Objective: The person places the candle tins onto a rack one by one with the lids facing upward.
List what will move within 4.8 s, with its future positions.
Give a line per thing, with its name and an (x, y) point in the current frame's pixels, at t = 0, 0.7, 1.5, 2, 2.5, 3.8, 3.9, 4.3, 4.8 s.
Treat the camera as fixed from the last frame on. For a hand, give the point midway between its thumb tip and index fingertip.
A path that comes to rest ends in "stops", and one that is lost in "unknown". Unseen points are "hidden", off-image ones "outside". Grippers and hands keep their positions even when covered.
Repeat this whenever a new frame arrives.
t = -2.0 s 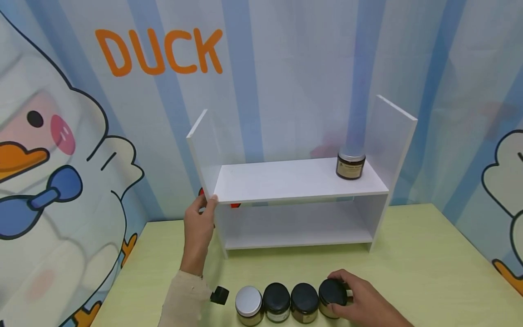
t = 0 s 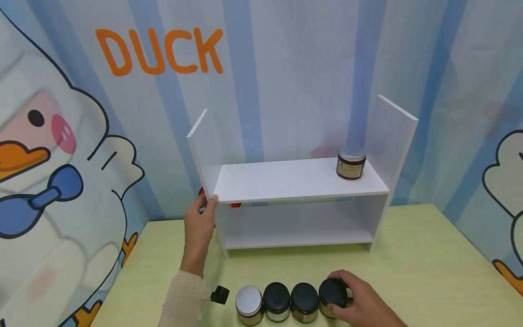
amber candle jar with black lid: (333, 298) (332, 297) (333, 298) (333, 297) (333, 297) (333, 286) (334, 284) (334, 279) (335, 274)
right hand: (322, 282) (322, 281) (322, 282) (323, 281) (323, 281) (322, 268) (322, 266) (322, 261) (323, 256)

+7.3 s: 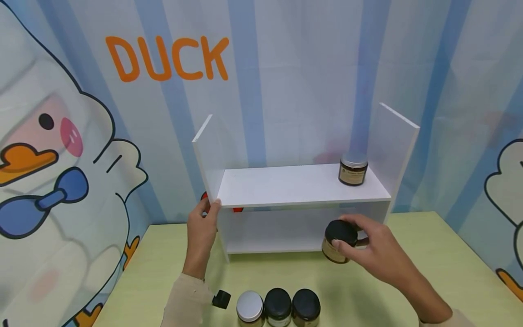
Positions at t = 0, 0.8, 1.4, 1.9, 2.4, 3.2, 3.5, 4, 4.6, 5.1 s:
amber candle jar with black lid: (339, 241) (340, 225) (341, 214) (341, 206) (339, 197) (334, 191) (333, 189) (331, 187) (328, 184) (325, 181)
right hand: (328, 226) (331, 211) (331, 201) (332, 192) (331, 184) (325, 179) (323, 178) (321, 174) (317, 172) (314, 170)

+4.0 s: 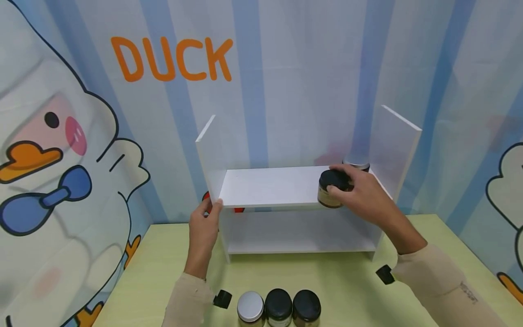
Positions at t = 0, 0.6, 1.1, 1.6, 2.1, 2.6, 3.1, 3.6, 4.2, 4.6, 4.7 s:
amber candle jar with black lid: (333, 188) (329, 185) (327, 182) (324, 180) (322, 177) (321, 176) (320, 176) (321, 173) stops
right hand: (323, 175) (319, 173) (316, 171) (314, 168) (313, 166) stops

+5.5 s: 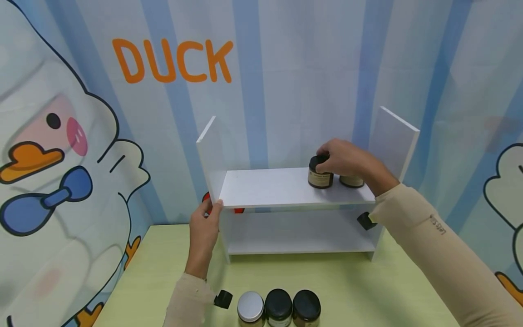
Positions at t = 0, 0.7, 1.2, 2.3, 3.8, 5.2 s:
right hand: (311, 161) (315, 158) (316, 177) (315, 209) (309, 240) (302, 282)

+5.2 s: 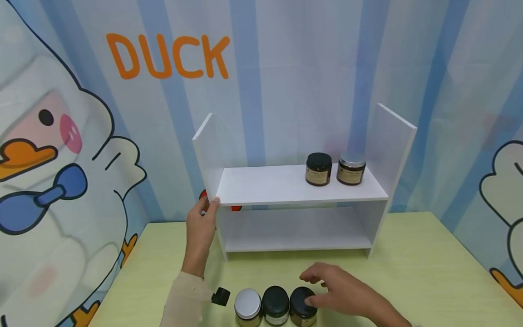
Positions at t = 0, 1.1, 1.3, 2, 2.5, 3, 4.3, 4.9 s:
right hand: (299, 280) (296, 289) (295, 290) (294, 292) (294, 290) stops

